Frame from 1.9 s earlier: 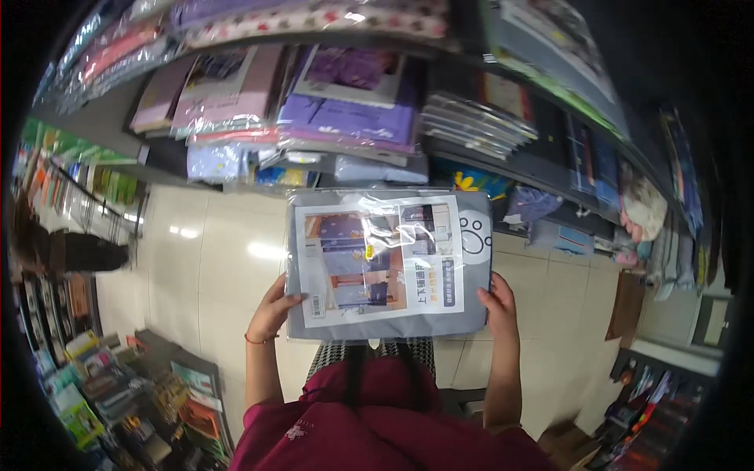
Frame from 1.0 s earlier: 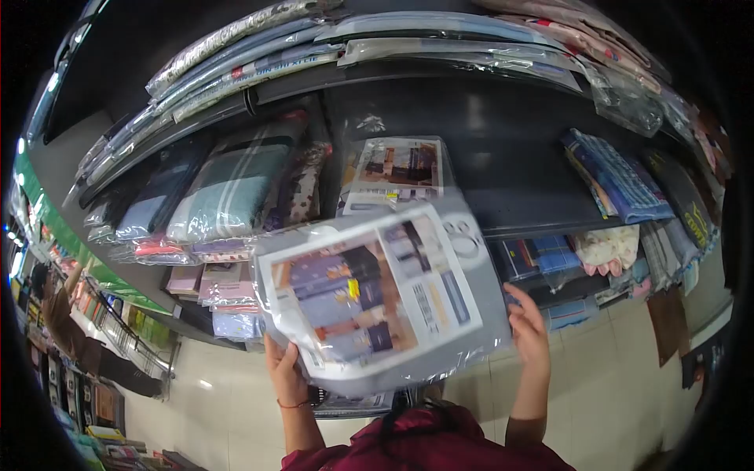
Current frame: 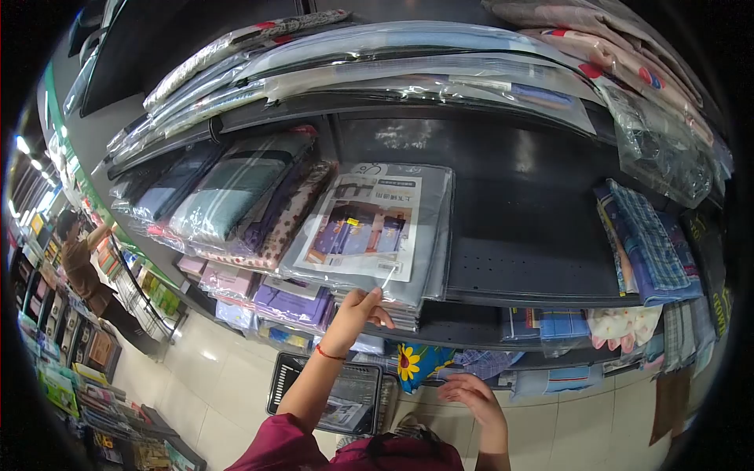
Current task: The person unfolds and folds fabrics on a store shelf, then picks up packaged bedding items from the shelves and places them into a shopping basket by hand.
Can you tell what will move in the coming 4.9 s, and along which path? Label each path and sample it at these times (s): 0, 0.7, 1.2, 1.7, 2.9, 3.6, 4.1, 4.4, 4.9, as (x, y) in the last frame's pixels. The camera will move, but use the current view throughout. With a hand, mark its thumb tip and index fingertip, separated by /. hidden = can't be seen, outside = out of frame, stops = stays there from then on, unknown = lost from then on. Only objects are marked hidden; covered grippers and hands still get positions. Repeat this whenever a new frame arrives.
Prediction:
grey bed curtain package with picture label: (343, 413) (343, 413) (343, 413) (343, 413) (313, 414) (313, 440) (380, 291) (378, 245) (375, 246)
left hand: (378, 287)/(383, 305) (358, 351)/(368, 350) (335, 437)/(336, 431) (291, 423)/(292, 419) (258, 407)/(260, 401) (222, 408)/(223, 410) (210, 289)/(186, 255) (285, 379)/(271, 353) (290, 414)/(276, 392)
right hand: (459, 390)/(452, 378) (448, 387)/(440, 378) (342, 409)/(339, 407) (349, 427)/(351, 426) (349, 415)/(347, 415) outside/(371, 461) (444, 396)/(439, 384) (381, 358)/(376, 340) (377, 337)/(393, 313)

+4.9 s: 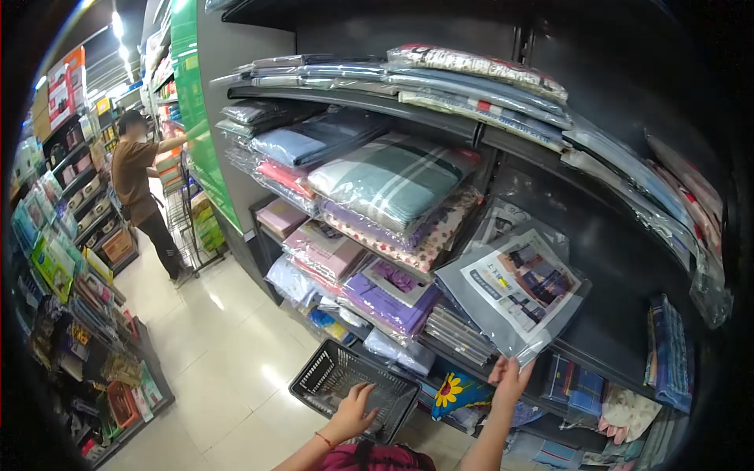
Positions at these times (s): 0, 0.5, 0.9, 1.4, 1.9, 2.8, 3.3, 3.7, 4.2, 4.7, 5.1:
grey bed curtain package with picture label: (518, 286) (509, 264) (516, 265) stops
grey checked fabric package: hidden hidden hidden (346, 411) (346, 411) (346, 409) (343, 400) (346, 385) (344, 401) (376, 422) (439, 434)
left hand: (377, 410)/(372, 386) (382, 408)/(383, 383) (380, 409)/(382, 385) (336, 416)/(336, 398) (316, 420)/(317, 417) (319, 390)/(317, 383) (307, 392)/(314, 383) (303, 398)/(314, 396) (317, 415)/(330, 418) (313, 441)/(327, 446) (388, 457)/(400, 458)
right hand: (513, 359)/(526, 343) (539, 336)/(548, 324) (482, 341)/(498, 314) (483, 312)/(492, 292) (360, 429)/(361, 426) (373, 425)/(382, 424) (376, 437)/(376, 429) (375, 427)/(373, 422) (404, 434)/(417, 424) (440, 433)/(446, 415) (493, 421)/(492, 420)

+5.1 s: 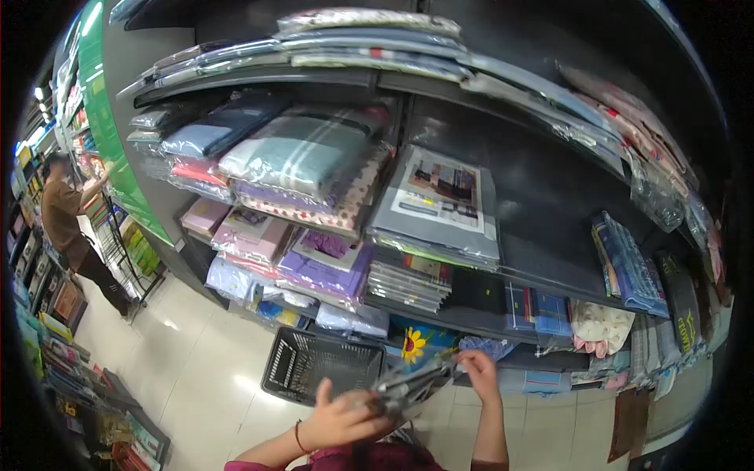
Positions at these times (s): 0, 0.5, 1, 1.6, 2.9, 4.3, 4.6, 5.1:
grey checked fabric package: (415, 386) (486, 368) (511, 359) (500, 373) (595, 353) (534, 236) stops
left hand: (371, 422)/(383, 420) (428, 396)/(446, 387) (460, 370)/(459, 363) (463, 379)/(464, 380) (581, 450)/(574, 452) (431, 412)/(424, 399) (428, 416)/(418, 403) (324, 434)/(316, 412)
right hand: (464, 360)/(462, 360) (548, 337)/(545, 338) (562, 326)/(561, 328) (538, 361)/(536, 356) (609, 343)/(596, 299) (559, 321)/(548, 309) (441, 401)/(439, 388) (312, 396)/(292, 398)

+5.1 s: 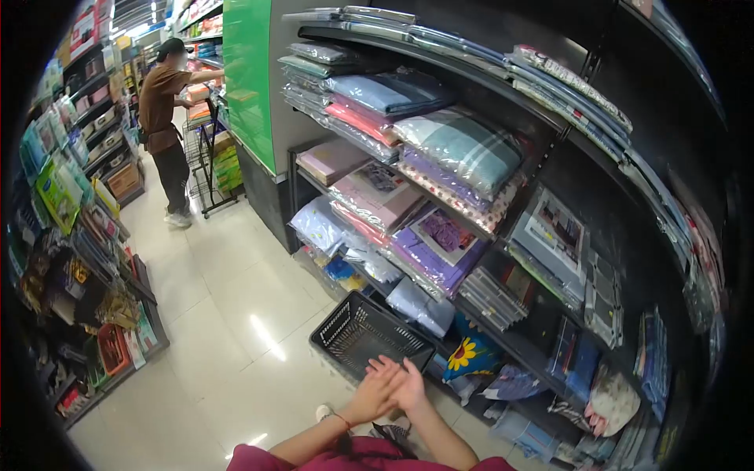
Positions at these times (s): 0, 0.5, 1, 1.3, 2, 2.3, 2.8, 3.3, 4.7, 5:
teal plaid bedding package: (462, 147) (462, 147) (462, 147) (462, 147) (462, 147) (463, 150) (455, 166) (415, 220) (398, 346) (367, 365)
left hand: (398, 398)/(405, 375) (282, 353)/(296, 345) (260, 307)/(271, 302) (265, 268)/(275, 266) (306, 258)/(319, 260) (311, 231)/(323, 234) (302, 242)/(314, 247) (349, 185)/(365, 189) (370, 322)/(378, 327) (340, 348)/(348, 353)
right hand: (404, 360)/(380, 356) (332, 385)/(335, 376) (352, 394)/(345, 398) (313, 307)/(304, 310) (438, 149)/(433, 153) (450, 153)/(445, 161) (441, 170)/(443, 172) (368, 267)/(369, 268) (314, 422)/(311, 417) (323, 422)/(319, 419)

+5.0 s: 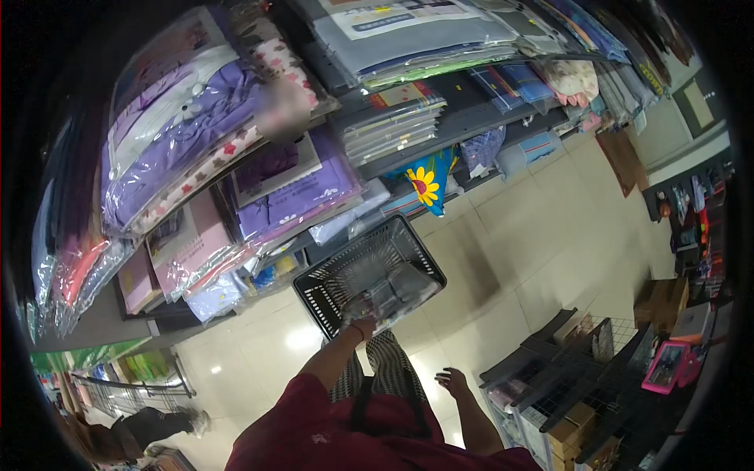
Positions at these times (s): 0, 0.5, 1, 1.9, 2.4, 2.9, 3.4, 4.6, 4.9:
teal plaid bedding package: (392, 297) (379, 310) (387, 312) stops
purple bedding package: (177, 124) (177, 124) (162, 109) (140, 161) (205, 253) (285, 276) (343, 318) (368, 289) (362, 290)
left hand: (369, 331)/(376, 321) (333, 359)/(333, 352) (239, 357)/(238, 344) (209, 378)/(207, 362) (172, 351)/(173, 309) (246, 356)/(226, 336) (325, 346)/(314, 325) (368, 314)/(369, 301) (378, 317)/(375, 303)
right hand: (449, 368)/(443, 368) (403, 310)/(398, 309) (119, 224)/(86, 182) (120, 303)/(79, 261) (260, 423)/(222, 410) (364, 379)/(369, 359) (420, 389)/(428, 375) (443, 387)/(445, 375) (432, 385)/(434, 373)

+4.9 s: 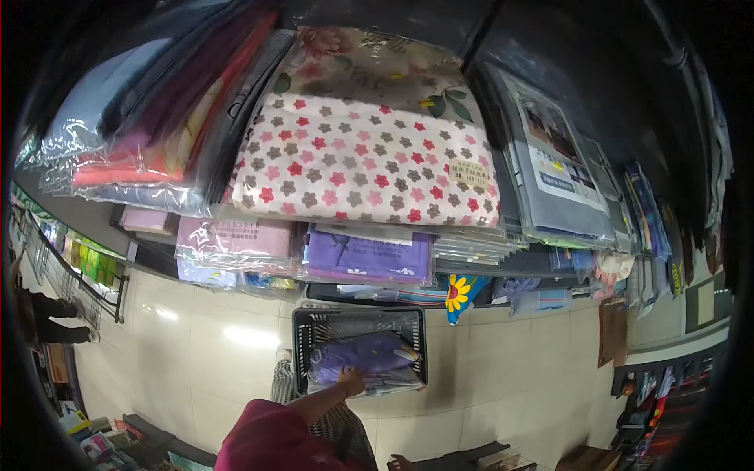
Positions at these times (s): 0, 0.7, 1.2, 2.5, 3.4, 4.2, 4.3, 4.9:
purple bedding package: (363, 354) (305, 375) stops
floral bedding package: (371, 132) (371, 132) (376, 139) (363, 240) (370, 213) (381, 228) (381, 229) (377, 302)
left hand: (363, 384)/(366, 370) (295, 220)/(302, 238) (300, 199)/(299, 221) (271, 373)/(280, 361) (288, 330)/(293, 320) (291, 332)/(297, 328) (290, 336)/(297, 332) (299, 352)/(308, 351)
right hand: (388, 463)/(393, 453) (354, 435)/(359, 426) (349, 434)/(354, 426) (504, 298)/(489, 285) (462, 260)/(465, 243) (458, 276)/(464, 247) (457, 278)/(465, 250) (407, 403)/(428, 376)

